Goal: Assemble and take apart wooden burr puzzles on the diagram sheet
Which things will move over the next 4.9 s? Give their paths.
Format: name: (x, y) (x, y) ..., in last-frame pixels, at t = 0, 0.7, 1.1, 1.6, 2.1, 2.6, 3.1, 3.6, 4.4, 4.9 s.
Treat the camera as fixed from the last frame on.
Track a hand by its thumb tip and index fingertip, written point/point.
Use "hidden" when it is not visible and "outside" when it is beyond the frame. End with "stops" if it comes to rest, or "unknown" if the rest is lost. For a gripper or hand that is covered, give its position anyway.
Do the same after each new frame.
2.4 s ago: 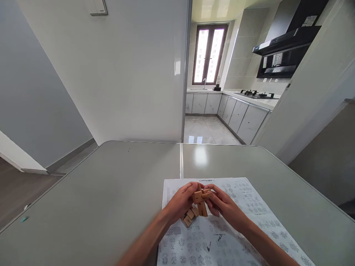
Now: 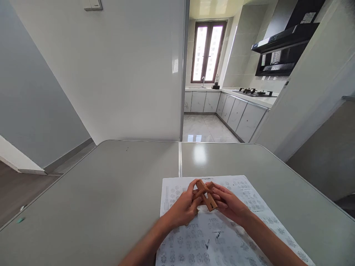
dark wooden cross puzzle: (206, 194) (205, 194) (202, 194) (203, 192) (206, 192) (210, 194) (210, 194) (206, 194) (205, 196) (211, 172)
left hand: (205, 197)/(205, 181) (207, 209)/(202, 176) (199, 186)/(203, 180) (203, 187)/(204, 177) (207, 200)/(202, 177) (204, 199)/(206, 179) (202, 198)/(206, 181) (214, 216)/(206, 181) (213, 223)/(208, 183) (189, 176)/(188, 168)
right hand: (212, 185)/(205, 187) (211, 185)/(205, 186) (209, 186)/(201, 185) (211, 185)/(204, 188) (211, 184)/(202, 186) (210, 188)/(206, 191) (211, 187)/(206, 193) (210, 187)/(204, 189) (208, 195)/(206, 199) (215, 180)/(216, 185)

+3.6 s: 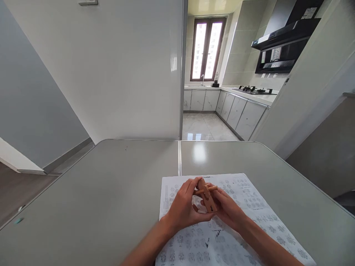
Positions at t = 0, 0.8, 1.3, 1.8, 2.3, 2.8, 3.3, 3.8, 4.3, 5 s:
dark wooden cross puzzle: (206, 194) (204, 195) (211, 171) (230, 168) stops
left hand: (214, 215)/(205, 179) (212, 222)/(207, 182) (188, 175)/(187, 167) (171, 175)/(171, 173) (165, 187)/(166, 177) (165, 184)/(164, 175) (165, 181)/(163, 174) stops
right hand: (210, 186)/(203, 188) (207, 194)/(205, 198) (215, 179)/(216, 184) (227, 172)/(230, 170) (228, 171)/(230, 170) (223, 170)/(221, 173) (212, 179)/(211, 181) stops

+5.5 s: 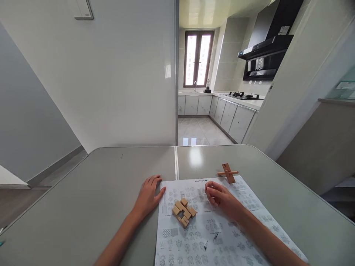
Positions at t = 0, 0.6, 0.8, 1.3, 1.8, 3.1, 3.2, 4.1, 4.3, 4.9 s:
left hand: (164, 187)/(163, 182) (164, 187)/(164, 181) (164, 187)/(163, 182) (164, 187)/(164, 182) (164, 187)/(164, 182) (164, 188)/(165, 182) (164, 188)/(165, 182) (176, 199)/(179, 197) (178, 203)/(181, 198) (184, 227)/(183, 205)
right hand: (207, 188)/(207, 191) (204, 193)/(205, 195) (204, 193)/(205, 196) (201, 198)/(202, 201) (199, 199)/(201, 203) (196, 220)/(193, 210) (196, 221)/(193, 210) (196, 216)/(193, 210) (196, 215)/(193, 209) (196, 211)/(193, 205)

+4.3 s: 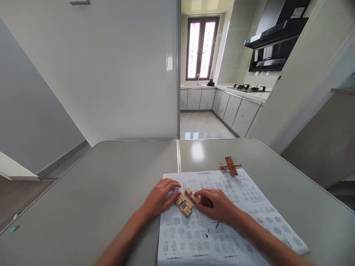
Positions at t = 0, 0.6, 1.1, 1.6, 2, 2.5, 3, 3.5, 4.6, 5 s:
light notched wooden piece: (192, 196) (193, 193) (193, 187) (194, 187) (194, 189) (197, 184) (198, 182) (197, 194) (208, 179) (206, 178)
light notched wooden piece: (182, 207) (182, 206) (182, 202) (177, 193) (171, 179) (183, 173) (191, 178) (196, 183) (195, 190) (195, 186)
left hand: (180, 194)/(183, 189) (186, 216)/(184, 195) (184, 210)/(183, 188) (180, 195)/(177, 192) (166, 175)/(173, 176) (179, 175)/(183, 170) (193, 184)/(191, 174) (203, 197)/(196, 192) (196, 188)/(199, 199) (202, 193)/(201, 185)
right hand: (197, 205)/(194, 200) (197, 201)/(194, 196) (198, 197)/(194, 190) (200, 191)/(197, 187) (202, 195)/(199, 190) (204, 190)/(202, 185) (205, 187)/(201, 182) (203, 192)/(196, 188) (206, 186)/(202, 181) (209, 182)/(207, 184)

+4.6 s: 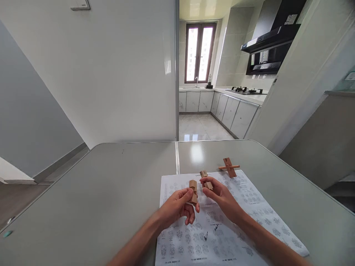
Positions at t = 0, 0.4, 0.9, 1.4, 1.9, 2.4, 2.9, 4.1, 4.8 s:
light notched wooden piece: (206, 181) (204, 180) (203, 179) (195, 190) (196, 189) (196, 190) (196, 189) (185, 181) (187, 182)
light notched wooden piece: (193, 192) (193, 188) (197, 193) (195, 193) (195, 193) (195, 193) (196, 193) (186, 185) (187, 185)
left hand: (194, 189)/(197, 201) (200, 194)/(199, 187) (202, 200)/(197, 187) (200, 197)/(196, 186) (199, 197)/(195, 185) (201, 199)/(194, 186) (201, 200)/(195, 185) (191, 186)/(185, 178) (192, 188)/(186, 179)
right hand: (204, 188)/(200, 183) (207, 184)/(205, 186) (208, 181)/(199, 180) (203, 188)/(196, 186) (202, 191)/(198, 187) (202, 192)/(199, 187) (202, 191)/(199, 187) (195, 205)/(189, 200) (199, 194)/(197, 188)

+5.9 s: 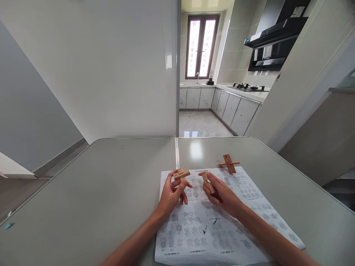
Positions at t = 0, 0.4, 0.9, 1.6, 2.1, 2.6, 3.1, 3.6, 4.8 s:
light notched wooden piece: (182, 174) (182, 173) (185, 175) (194, 184) (197, 187) (197, 188) (193, 185) (194, 190) (218, 168)
light notched wooden piece: (182, 177) (183, 176) (186, 179) (195, 191) (197, 194) (197, 196) (196, 192) (197, 192) (218, 170)
light notched wooden piece: (208, 183) (200, 182) (200, 177) (202, 186) (202, 190) (201, 191) (199, 188) (199, 190) (218, 169)
left hand: (187, 179)/(181, 172) (189, 181)/(180, 168) (192, 185)/(182, 169) (199, 199)/(193, 177) (203, 205)/(196, 181) (203, 206)/(198, 184) (202, 203)/(194, 179) (201, 203)/(197, 180) (190, 184)/(188, 181)
right hand: (209, 173)/(198, 176) (203, 183)/(193, 181) (202, 182)/(209, 194) (200, 187)/(209, 200) (200, 191)/(209, 204) (199, 194)/(208, 206) (203, 185)/(201, 182) (203, 183)/(207, 196) (218, 170)/(220, 173)

